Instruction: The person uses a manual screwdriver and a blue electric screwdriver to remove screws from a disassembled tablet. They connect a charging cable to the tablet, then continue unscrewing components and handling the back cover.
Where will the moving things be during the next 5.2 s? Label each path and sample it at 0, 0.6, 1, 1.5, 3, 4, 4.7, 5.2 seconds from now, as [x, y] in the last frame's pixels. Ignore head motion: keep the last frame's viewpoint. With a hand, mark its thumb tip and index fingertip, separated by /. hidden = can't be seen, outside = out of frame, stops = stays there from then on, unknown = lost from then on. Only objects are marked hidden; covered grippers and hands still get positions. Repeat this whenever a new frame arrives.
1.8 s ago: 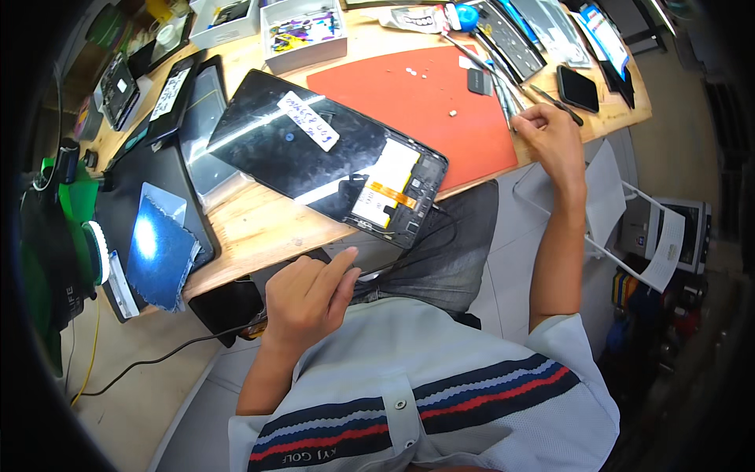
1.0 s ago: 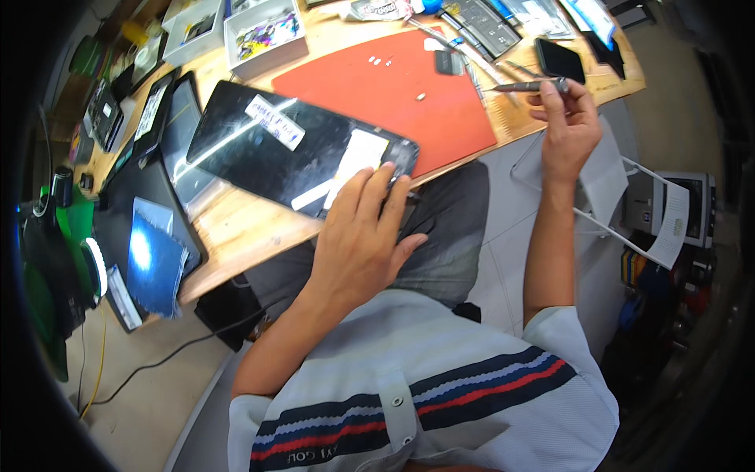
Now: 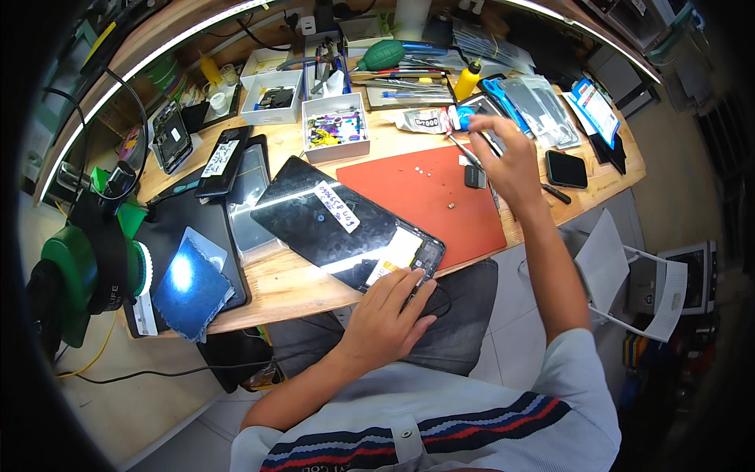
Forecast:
blue electric screwdriver: hidden hidden [413, 21] [451, 185] [470, 277] [487, 334] [503, 359] [505, 358]
left hand: [428, 320]/[429, 284] [321, 332]/[317, 315] [347, 332]/[346, 311] [379, 340]/[379, 311] [401, 356]/[410, 325] [399, 331]/[402, 306] [425, 325]/[396, 259] [428, 327]/[397, 260]
right hand: [474, 135]/[475, 125] [427, 49]/[416, 35] [426, 29]/[416, 13] [445, 185]/[432, 180] [466, 315]/[462, 242] [483, 317]/[460, 318] [496, 351]/[470, 360] [500, 347]/[472, 361]

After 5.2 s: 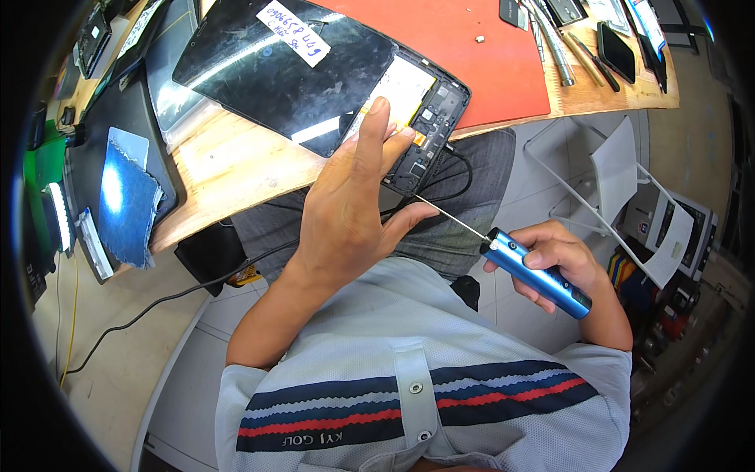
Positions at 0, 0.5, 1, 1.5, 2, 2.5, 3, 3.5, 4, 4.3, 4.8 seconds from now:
blue electric screwdriver: [533, 273] [531, 266] [532, 255] [535, 247] [538, 238] [540, 237] [539, 231] [541, 224] [543, 215] [543, 208] [536, 197]
left hand: [435, 215]/[393, 108] [436, 205]/[399, 117] [446, 196]/[407, 99] [451, 184]/[412, 73] [452, 170]/[413, 76] [442, 209]/[436, 158] [440, 225]/[449, 160] [449, 224]/[458, 151] [446, 221]/[465, 133] [446, 212]/[466, 121] [453, 203]/[468, 107]
right hand: [531, 259]/[488, 267] [528, 256]/[487, 257] [529, 247]/[490, 245] [532, 236]/[492, 236] [538, 228]/[497, 227] [542, 230]/[504, 230] [539, 225]/[498, 225] [542, 217]/[501, 216] [546, 207]/[505, 207] [546, 200]/[507, 200] [543, 189]/[501, 186]

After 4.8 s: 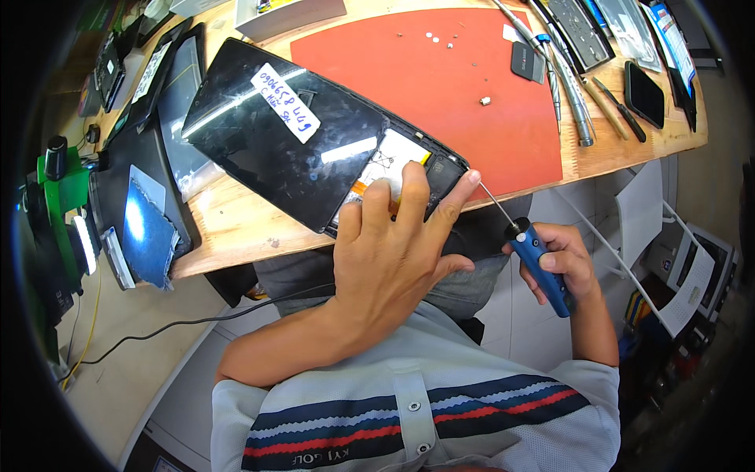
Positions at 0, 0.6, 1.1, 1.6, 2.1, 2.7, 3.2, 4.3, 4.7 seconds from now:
blue electric screwdriver: [538, 264] [526, 316] [484, 347] [474, 350] [476, 357] [482, 347] [498, 330] [540, 234] [519, 242]
left hand: [452, 264]/[471, 174] [364, 300]/[351, 281] [360, 289]/[351, 280] [414, 289]/[406, 192] [417, 286]/[382, 176] [428, 285]/[394, 190] [406, 274]/[398, 222] [217, 160]/[189, 148] [205, 172]/[199, 159]
right hand: [544, 259]/[505, 248] [531, 325]/[501, 307] [490, 343]/[453, 328] [477, 341]/[442, 330] [481, 342]/[439, 340] [487, 336]/[446, 326] [502, 320]/[461, 310] [536, 227]/[511, 189] [510, 232]/[491, 200]

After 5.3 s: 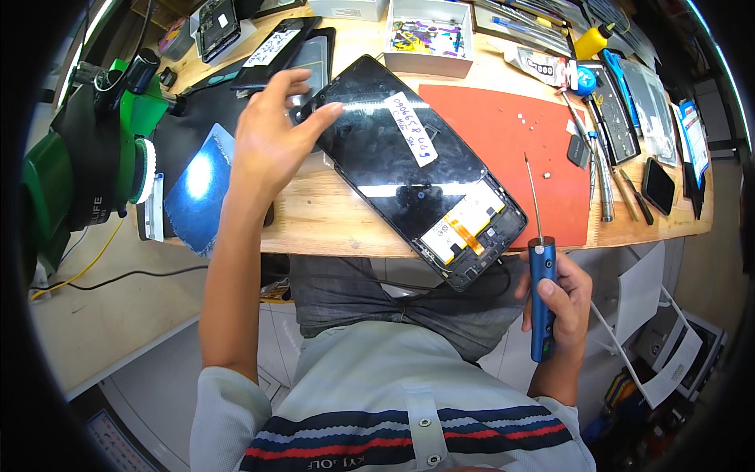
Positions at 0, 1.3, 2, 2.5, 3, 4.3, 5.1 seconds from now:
blue electric screwdriver: [543, 295] [557, 295] [528, 251] [587, 225] [609, 245] [593, 232] [590, 219]
black tablet panel with white label: [392, 147] [362, 183] [368, 191] stops
left hand: [337, 110]/[304, 74] [299, 119]/[307, 116] [317, 147]/[296, 115] [505, 269]/[521, 235] [477, 283]/[491, 256] [474, 300]/[489, 246] [474, 309]/[488, 245]
right hand: [542, 283]/[524, 257] [557, 284]/[542, 260] [512, 236]/[508, 218] [580, 234]/[574, 205] [614, 268]/[593, 232] [599, 252]/[577, 222] [598, 238]/[574, 210]

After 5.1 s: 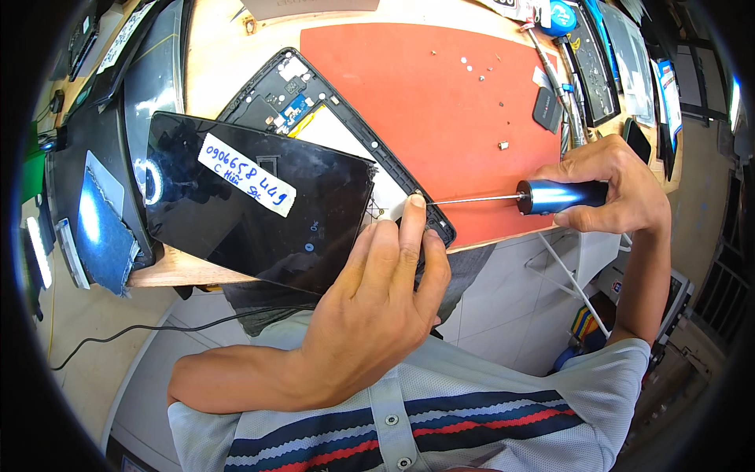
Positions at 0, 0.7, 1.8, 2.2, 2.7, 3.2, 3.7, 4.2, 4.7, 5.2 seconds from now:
blue electric screwdriver: [560, 196] [571, 191] [552, 182] [547, 169] [550, 161] [555, 321] [525, 369] [548, 287] [485, 310] [478, 313]
left hand: [416, 307]/[425, 237] [418, 278]/[421, 243] [419, 306]/[430, 239] [420, 302]/[429, 240] [421, 281]/[429, 244] [414, 343]/[418, 325] [391, 406]/[386, 398] [419, 293]/[400, 280] [402, 274]/[395, 267] [408, 270]/[394, 266]
right hand: [570, 221]/[540, 182] [577, 217]/[548, 176] [563, 211]/[534, 170] [560, 201]/[528, 154] [556, 195]/[531, 144] [556, 344]/[540, 307] [534, 386]/[507, 364] [542, 296]/[532, 265] [476, 315]/[467, 289] [470, 313]/[458, 289]

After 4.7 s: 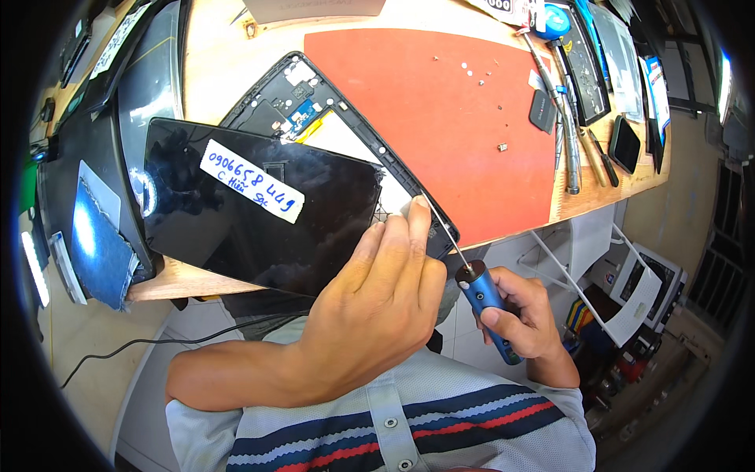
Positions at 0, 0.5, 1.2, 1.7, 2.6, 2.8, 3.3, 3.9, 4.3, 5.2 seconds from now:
blue electric screwdriver: [487, 307] [480, 310] [498, 298] [519, 256] [530, 236] [529, 235] [528, 226] [521, 209] [516, 199] [508, 183]
left hand: [407, 275]/[400, 269] [413, 272]/[399, 268] [412, 272]/[399, 267] [410, 271]/[402, 266] [423, 267]/[410, 266] [421, 267]/[408, 265] [423, 266]/[408, 270] [430, 272]/[409, 275] stops
right hand: [479, 312]/[468, 287] [473, 311]/[460, 287] [488, 307]/[485, 273] [513, 280]/[507, 234] [527, 262]/[515, 215] [527, 260]/[516, 214] [524, 253]/[513, 207] [519, 234]/[506, 188] [517, 225]/[502, 179] [508, 210]/[492, 162]

